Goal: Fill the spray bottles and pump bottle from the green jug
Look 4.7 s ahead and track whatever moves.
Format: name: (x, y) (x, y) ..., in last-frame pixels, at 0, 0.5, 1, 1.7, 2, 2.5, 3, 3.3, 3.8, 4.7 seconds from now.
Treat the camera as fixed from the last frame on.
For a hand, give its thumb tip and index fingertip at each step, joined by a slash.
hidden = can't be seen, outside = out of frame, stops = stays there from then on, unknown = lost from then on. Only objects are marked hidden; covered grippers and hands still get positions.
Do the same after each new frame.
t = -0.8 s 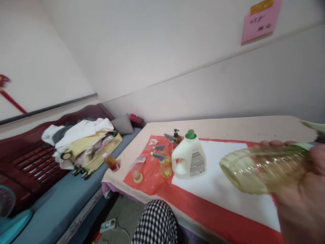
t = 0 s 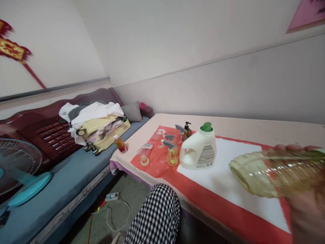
yellow spray bottle: (291, 169) (289, 170) (272, 163) (249, 159) (238, 157) (247, 161) (249, 160) (253, 160) (253, 154) (246, 159)

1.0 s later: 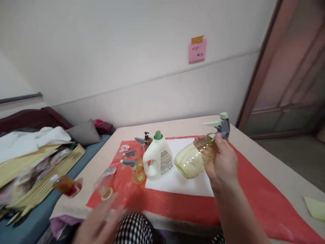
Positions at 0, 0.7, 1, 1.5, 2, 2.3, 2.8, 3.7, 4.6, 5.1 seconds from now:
yellow spray bottle: (198, 157) (189, 158) (183, 158) (189, 159) (190, 158) (192, 157) (191, 152) (191, 155) (182, 150) (169, 147)
left hand: (136, 210)/(140, 196) (180, 156)/(179, 151) (181, 167)/(175, 153) (182, 159)/(180, 155) (176, 155)/(177, 153) (180, 158)/(176, 152) (160, 152)/(160, 153) (168, 162)/(169, 164) (168, 165)/(172, 167) (167, 165)/(170, 167)
right hand: (218, 133)/(212, 137) (204, 136)/(196, 135) (195, 139)/(191, 142) (201, 138)/(195, 140) (204, 137)/(199, 138) (203, 137)/(199, 139) (198, 137)/(198, 137) (190, 146)/(192, 144) (179, 146)/(181, 143) unknown

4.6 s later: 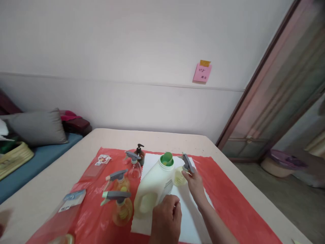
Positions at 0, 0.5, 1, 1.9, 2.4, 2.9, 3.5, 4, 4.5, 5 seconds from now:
yellow spray bottle: (181, 174) (166, 169) (152, 163) stops
pale green jug: (156, 184) (156, 184) (156, 184) (160, 178) (164, 180) (178, 186) (186, 188) (201, 174) (196, 169) (196, 169)
left hand: (176, 203)/(180, 206) (174, 204)/(179, 207) (171, 202)/(178, 205) (157, 186)/(146, 171) (164, 190)/(153, 178) (186, 213)/(178, 195) (166, 198)/(166, 193) (172, 204)/(174, 199) (173, 207)/(175, 202) (164, 208)/(169, 206)

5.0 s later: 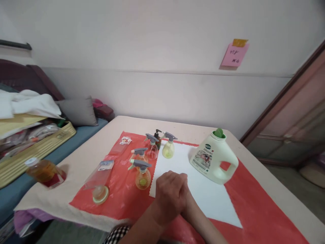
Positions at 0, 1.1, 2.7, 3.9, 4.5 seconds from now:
yellow spray bottle: (143, 178) (143, 178) (142, 179) (189, 185) (180, 205)
grey and green spray head with tube: (141, 165) (141, 165) (141, 165) (220, 154) (226, 157)
left hand: (181, 176)/(186, 176) (191, 180)/(188, 193) (211, 213)/(204, 195) (198, 182)/(188, 168) (205, 208)/(207, 196)
right hand: (174, 180)/(168, 188) (187, 179)/(188, 193) (144, 174)/(147, 168) (216, 165)/(207, 161) (229, 169)/(214, 165)

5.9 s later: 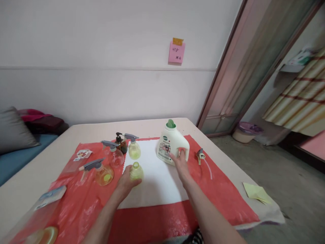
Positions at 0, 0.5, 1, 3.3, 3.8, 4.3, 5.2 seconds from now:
pale green jug: (172, 144) (174, 148) hidden (197, 157) stops
yellow spray bottle: (136, 173) (138, 174) (134, 174) (140, 177) (140, 177) stops
left hand: (140, 179)/(135, 167) (142, 180)/(137, 167) (139, 183)/(133, 169) (141, 189)/(138, 168) (140, 190)/(137, 168) (141, 191)/(139, 169) (143, 190)/(140, 170)

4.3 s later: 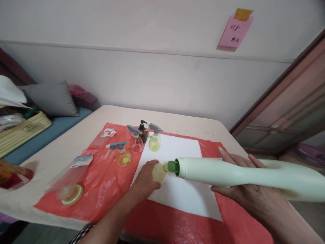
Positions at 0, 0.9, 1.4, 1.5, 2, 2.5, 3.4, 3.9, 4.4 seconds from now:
right hand: (214, 179)/(211, 155) (215, 179)/(216, 154) (214, 179)/(215, 153) (214, 179)/(216, 153) (216, 179)/(217, 153) (218, 178)/(217, 153) (217, 179)/(215, 154) (221, 178)/(211, 155) (218, 179)/(214, 154)

